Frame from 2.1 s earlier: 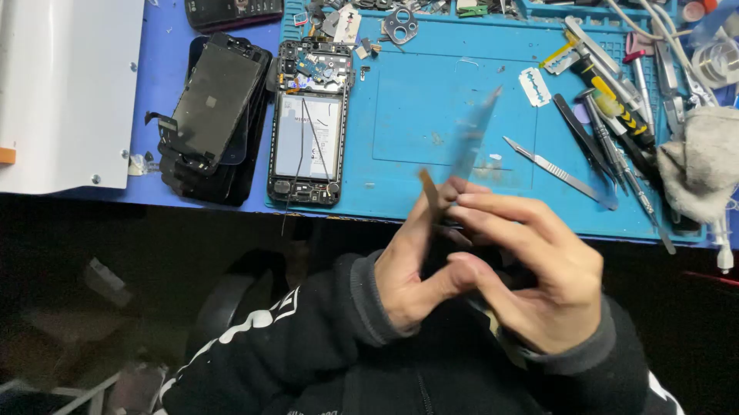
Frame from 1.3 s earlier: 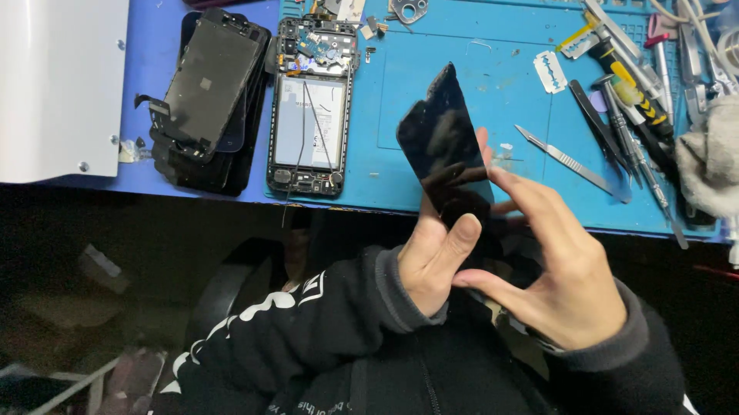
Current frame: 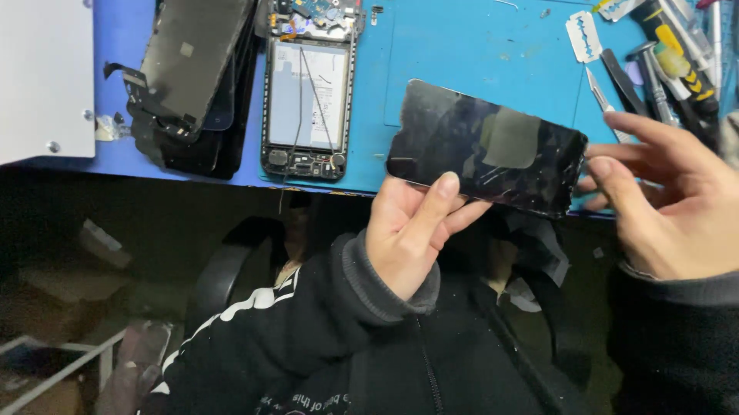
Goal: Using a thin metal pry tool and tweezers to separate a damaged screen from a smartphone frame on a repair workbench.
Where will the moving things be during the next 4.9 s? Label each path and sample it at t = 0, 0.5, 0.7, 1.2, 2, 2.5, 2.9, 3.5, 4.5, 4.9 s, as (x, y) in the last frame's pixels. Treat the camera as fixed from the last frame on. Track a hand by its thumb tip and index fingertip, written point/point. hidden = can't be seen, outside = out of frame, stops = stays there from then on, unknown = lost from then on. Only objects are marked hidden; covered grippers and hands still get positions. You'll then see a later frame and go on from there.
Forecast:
cracked black phone screen: (487, 148) (498, 153) (509, 176) (508, 217) (495, 215) (492, 197) (490, 205) (488, 192) (518, 199) (515, 204)
silver metal scalpel: (618, 127) (618, 127) (618, 127) (618, 127) (618, 127) (666, 142) (635, 157) (671, 199) (635, 72) (617, 80)
left hand: (449, 179)/(473, 160) (461, 186)/(481, 145) (409, 148)/(448, 134) (428, 138)/(449, 163) (474, 129)/(579, 139) (428, 84)/(535, 83) (464, 97)/(535, 87) (455, 90)/(533, 100) (493, 121)/(551, 183) (497, 123)/(554, 172)
right hand: (601, 163)/(615, 117) (595, 175)/(599, 144) (607, 204)/(613, 173) (557, 239)/(563, 206) (499, 290)/(506, 242) (674, 174)/(692, 159) (634, 171)/(661, 170) (670, 224)/(663, 206) (616, 82)/(622, 67) (589, 91)/(598, 77)

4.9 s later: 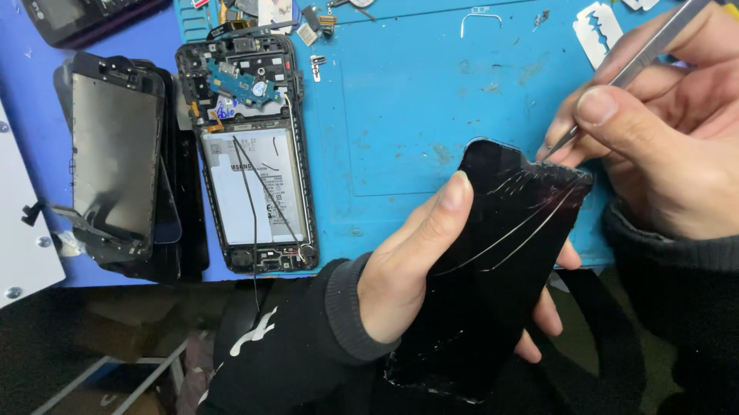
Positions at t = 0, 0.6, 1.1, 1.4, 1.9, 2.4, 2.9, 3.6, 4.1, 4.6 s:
cracked black phone screen: (493, 272) (489, 271) (488, 278) (480, 277) (494, 241) (492, 256) (483, 258) (483, 258) (481, 249) (468, 253)
silver metal scalpel: (633, 69) (615, 89) (614, 96) outside outside (645, 10) (660, 9) (689, 10) (691, 13) outside
left hand: (454, 171)/(548, 211) (447, 172)/(540, 219) (448, 181)/(538, 221) (443, 163)/(535, 234) (462, 141)/(540, 181) (455, 160)/(535, 196) (454, 164)/(533, 189) (448, 158)/(545, 165) (443, 148)/(534, 185) (436, 137)/(539, 154)
right hand: (590, 91)/(604, 66) (581, 98)/(595, 109) (586, 105)/(595, 87) (581, 93)/(604, 81) (572, 84)/(565, 24) (571, 86)/(558, 39) (575, 82)/(577, 48) (580, 77)/(590, 50) (579, 79)/(587, 62) (579, 58)/(608, 53)

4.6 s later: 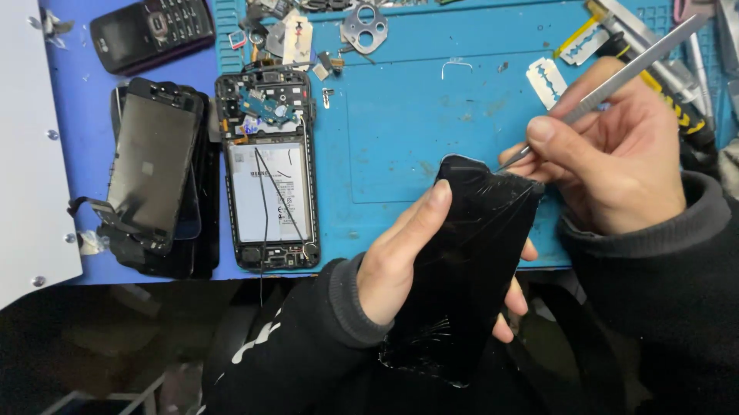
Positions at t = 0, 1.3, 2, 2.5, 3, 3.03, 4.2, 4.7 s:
silver metal scalpel: (600, 95) (595, 130) (572, 118) (568, 124) (578, 123) (579, 122) (581, 127) (574, 124)
left hand: (436, 177)/(516, 195) (439, 181)/(511, 207) (440, 186)/(510, 209) (437, 181)/(507, 211) (434, 181)/(501, 220) (435, 181)/(503, 217) (434, 184)/(500, 217) (436, 183)/(509, 208)
right hand: (543, 126)/(563, 123) (548, 132)/(573, 116) (537, 138)/(558, 128) (529, 137)/(549, 125) (533, 131)/(543, 129) (535, 129)/(544, 123) (542, 129)/(560, 123) (538, 136)/(553, 134)

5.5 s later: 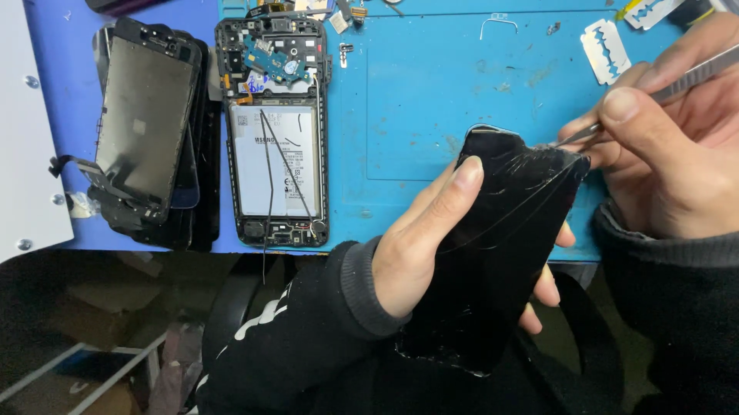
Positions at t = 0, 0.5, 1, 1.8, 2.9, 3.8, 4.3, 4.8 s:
silver metal scalpel: (670, 89) (661, 83) (654, 95) (670, 84) (667, 87) (662, 82) (669, 87) (656, 88)
right hand: (621, 90)/(656, 85) (602, 97)/(639, 80) (597, 100)/(620, 85) (621, 86)/(652, 72) (610, 90)/(634, 90) (608, 103)/(643, 94) (617, 95)/(653, 86) (596, 95)/(618, 89)

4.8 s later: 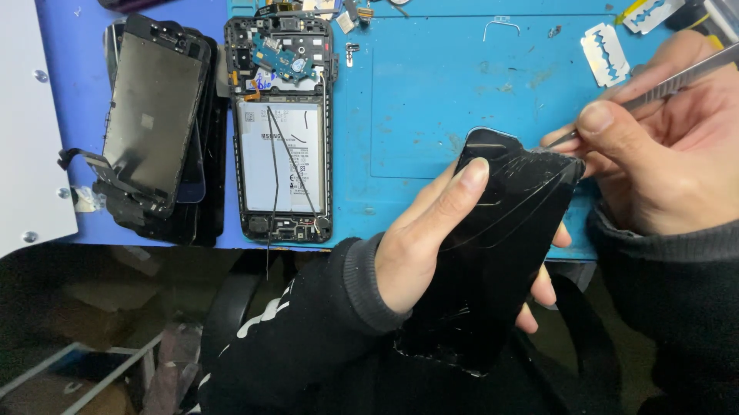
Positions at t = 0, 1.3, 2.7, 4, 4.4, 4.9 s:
silver metal scalpel: (654, 93) (665, 89) (674, 88) (668, 87) (663, 87) (661, 87)
right hand: (595, 99)/(617, 94) (609, 95)/(641, 91) (618, 93)/(654, 81) (617, 105)/(649, 93) (605, 99)/(632, 106) (604, 96)/(634, 102)

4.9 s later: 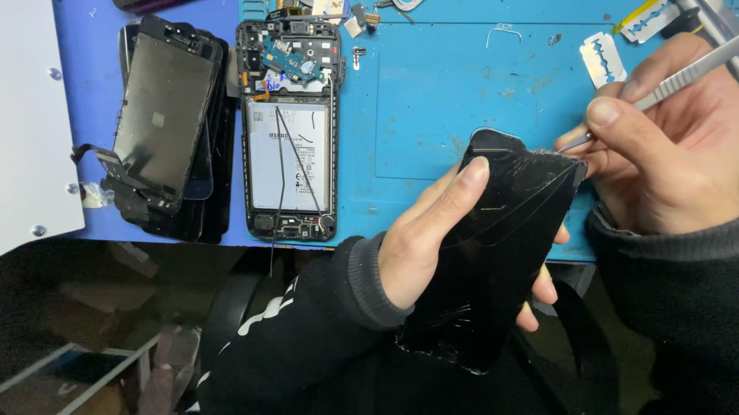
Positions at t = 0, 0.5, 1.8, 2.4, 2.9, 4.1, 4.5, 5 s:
silver metal scalpel: (658, 93) (666, 91) (670, 91) (666, 97) (655, 95) (671, 99) (658, 91) (679, 93)
right hand: (603, 102)/(633, 108) (612, 97)/(639, 99) (615, 97)/(648, 93) (610, 97)/(648, 82) (599, 104)/(626, 109) (616, 107)/(657, 88) (604, 104)/(630, 109) (616, 100)/(647, 92)

